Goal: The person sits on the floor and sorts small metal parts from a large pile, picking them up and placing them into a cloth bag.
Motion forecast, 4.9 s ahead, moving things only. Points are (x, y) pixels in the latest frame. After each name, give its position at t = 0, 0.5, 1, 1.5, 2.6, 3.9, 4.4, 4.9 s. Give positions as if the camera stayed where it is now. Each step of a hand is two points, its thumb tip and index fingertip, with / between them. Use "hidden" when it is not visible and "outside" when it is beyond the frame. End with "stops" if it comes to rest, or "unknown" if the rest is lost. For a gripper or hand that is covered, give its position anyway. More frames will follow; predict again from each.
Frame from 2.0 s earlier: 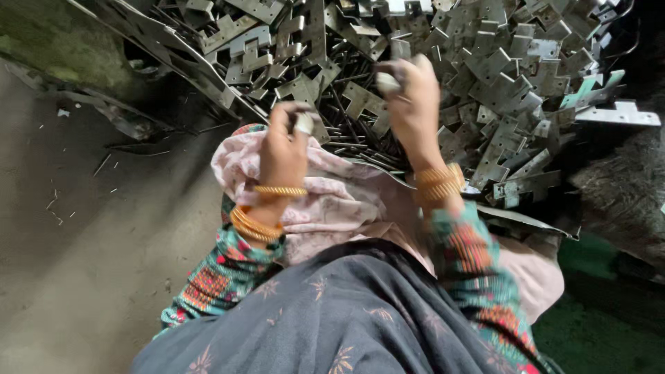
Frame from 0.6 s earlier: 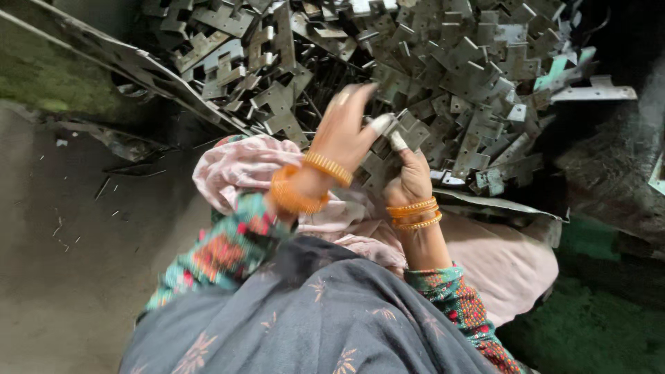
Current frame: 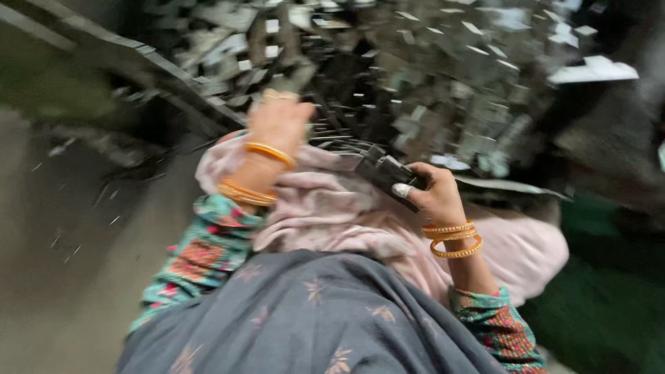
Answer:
metal hinge leaf: (387, 175) outside hidden hidden hidden hidden hidden hidden
metal hinge leaf: hidden (369, 63) (383, 155) (288, 104) (353, 141) hidden hidden (662, 104)
metal hinge leaf: hidden hidden hidden hidden hidden (338, 126) (244, 77) (429, 136)
left hand: (311, 127)/(308, 121) (314, 65)/(312, 27) (357, 171)/(352, 156) (205, 125)/(196, 112) (349, 107)/(337, 80) (343, 136)/(343, 106) (169, 121)/(172, 107) (352, 57)/(343, 45)
right hand: (397, 187)/(398, 172) outside (416, 141)/(401, 126) (305, 101)/(306, 101) (369, 118)/(346, 109) (416, 160)/(422, 117) (265, 85)/(284, 84) (440, 119)/(437, 105)

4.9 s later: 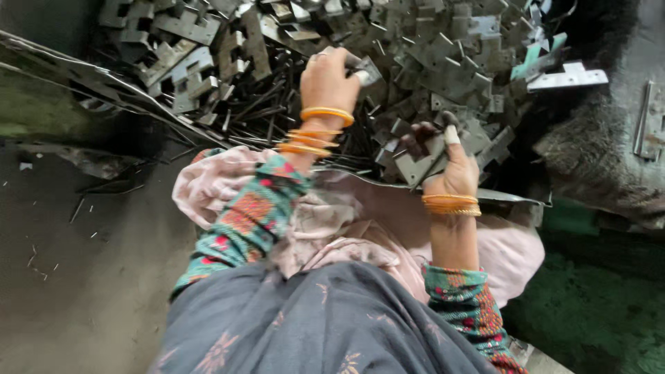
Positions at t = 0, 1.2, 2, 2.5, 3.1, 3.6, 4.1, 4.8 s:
metal hinge leaf: (442, 148) (365, 182) (658, 128) (658, 128) (658, 128) (658, 128) (658, 128) hidden
metal hinge leaf: hidden hidden (400, 134) (335, 86) (624, 123) (434, 144) (418, 147) (362, 180)
metal hinge leaf: hidden hidden hidden hidden hidden (397, 68) (412, 105) (360, 178)
left hand: (361, 70)/(352, 58) (334, 141)/(336, 135) (362, 122)/(362, 115) (226, 117)/(224, 106) (445, 41)/(441, 29) (397, 85)/(398, 60) (390, 107)/(390, 94) (339, 143)/(346, 139)
right hand: (445, 129)/(442, 116) (375, 178)/(373, 161) (526, 126)/(541, 106) (329, 79)/(337, 82) (632, 120)/(632, 104) (439, 128)/(436, 112) (444, 127)/(423, 114) (379, 186)/(374, 166)

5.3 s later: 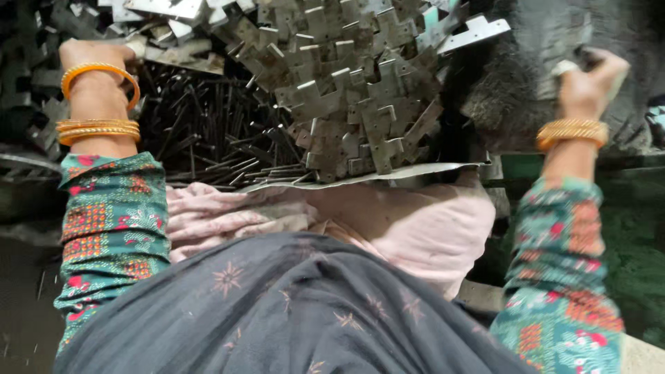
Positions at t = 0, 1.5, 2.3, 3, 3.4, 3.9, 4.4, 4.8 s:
metal hinge leaf: (566, 57) (541, 54) hidden hidden hidden hidden hidden hidden
metal hinge leaf: (566, 57) (541, 54) hidden hidden hidden hidden hidden hidden
metal hinge leaf: hidden (388, 55) (240, 180) (540, 39) (535, 46) (526, 57) (513, 72) (513, 72)
metal hinge leaf: hidden hidden hidden hidden (241, 149) (122, 80) (371, 117) (309, 149)
left hand: (136, 48)/(126, 52) (300, 92)/(290, 78) (258, 183)/(252, 162) (103, 97)/(90, 102) (247, 162)/(247, 154) (121, 182)/(113, 175) (263, 64)/(255, 50) (179, 50)/(173, 43)
right hand: (561, 75)/(591, 54) (399, 33)/(394, 22) (279, 137)/(280, 112) (528, 54)/(553, 58) (395, 92)/(392, 83) (153, 84)/(172, 80) (407, 94)/(394, 83) (318, 128)/(311, 116)

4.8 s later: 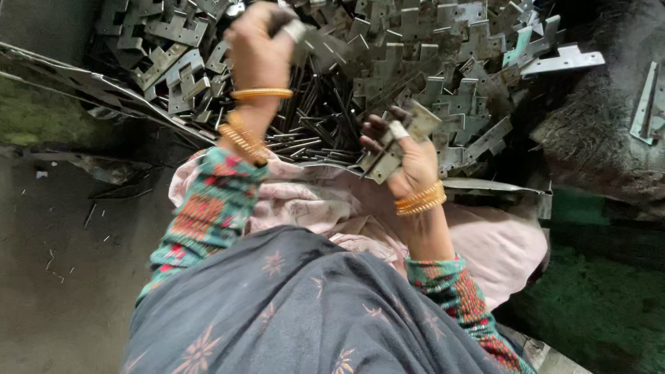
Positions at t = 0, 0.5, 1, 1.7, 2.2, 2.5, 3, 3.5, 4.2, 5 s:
metal hinge leaf: (402, 142) (323, 148) (325, 168) hidden hidden hidden (655, 120) (655, 120) (655, 120) hidden
metal hinge leaf: (324, 47) (341, 137) (336, 164) hidden hidden hidden hidden hidden hidden hidden
metal hinge leaf: hidden hidden hidden (378, 121) (319, 77) (373, 75) (411, 114) (378, 126) (446, 114) outside
left hand: (301, 25)/(296, 17) (336, 105)/(331, 83) (293, 124)/(293, 118) (345, 157)/(343, 143) (224, 142)/(219, 132) (310, 39)/(307, 36) (323, 10)/(319, 1) (345, 89)/(335, 74) (228, 77)/(223, 83) (267, 91)/(267, 76)
right hand: (398, 125)/(394, 112) (349, 118)/(339, 105) (368, 170)/(363, 154) (464, 114)/(462, 101) (332, 87)/(334, 89) (362, 74)/(365, 69) (413, 91)/(411, 80) (384, 105)/(374, 91) (457, 143)/(465, 132) (658, 111)/outside

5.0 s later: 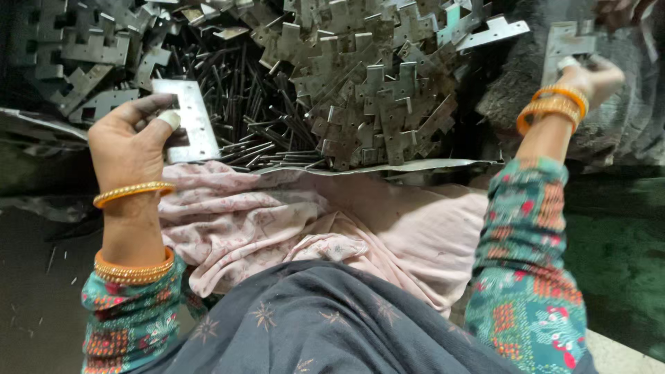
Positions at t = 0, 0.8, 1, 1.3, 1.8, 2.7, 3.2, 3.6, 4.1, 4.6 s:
metal hinge leaf: (187, 119) (145, 105) (160, 122) (262, 99) (364, 107) (309, 139) (300, 134) (274, 193) (558, 48) hidden
metal hinge leaf: hidden hidden hidden hidden (131, 132) (77, 163) (77, 163) (77, 163) (205, 103) (121, 81)
left hand: (174, 119)/(171, 102) (63, 206)/(69, 198) (75, 196)/(76, 187) (172, 67)/(165, 60) (209, 75)/(199, 74) (215, 90)/(200, 80) (263, 125)/(248, 107) (249, 199)/(254, 186) (210, 114)/(191, 86) (150, 76)/(143, 96)
right hand: (567, 70)/(590, 62) (173, 107)/(154, 94) (183, 117)/(182, 116) (261, 117)/(252, 101) (357, 84)/(348, 75) (292, 135)/(294, 113) (290, 129)/(285, 114) (281, 178)/(284, 145) (554, 82)/(583, 81) (481, 47)/(517, 23)

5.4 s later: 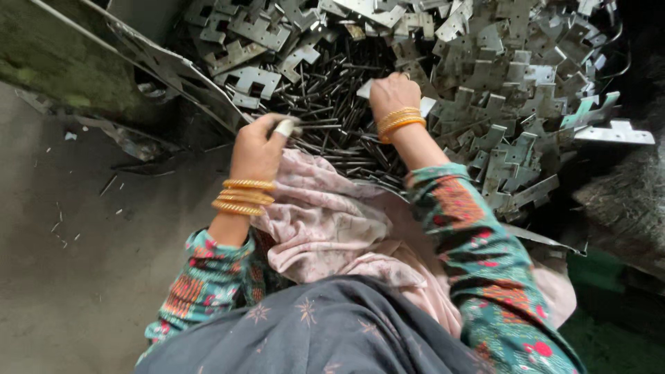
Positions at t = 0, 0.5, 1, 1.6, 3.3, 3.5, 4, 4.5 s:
metal hinge leaf: (395, 99) (446, 141) (506, 191) (438, 175) hidden hidden hidden outside
metal hinge leaf: hidden hidden hidden hidden (398, 96) (379, 119) (436, 62) (506, 169)
left hand: (288, 122)/(293, 121) (386, 27)/(392, 22) (409, 72)/(412, 52) (352, 131)/(340, 117) (377, 63)/(375, 66) (347, 108)/(356, 111) (374, 74)/(378, 70) (475, 32)/(464, 18)
right hand: (382, 92)/(386, 94) (452, 149)/(448, 139) (519, 160)/(499, 154) (438, 154)/(433, 141) (501, 155)/(564, 116) (395, 139)/(384, 110) (457, 75)/(450, 69) (520, 156)/(514, 144)

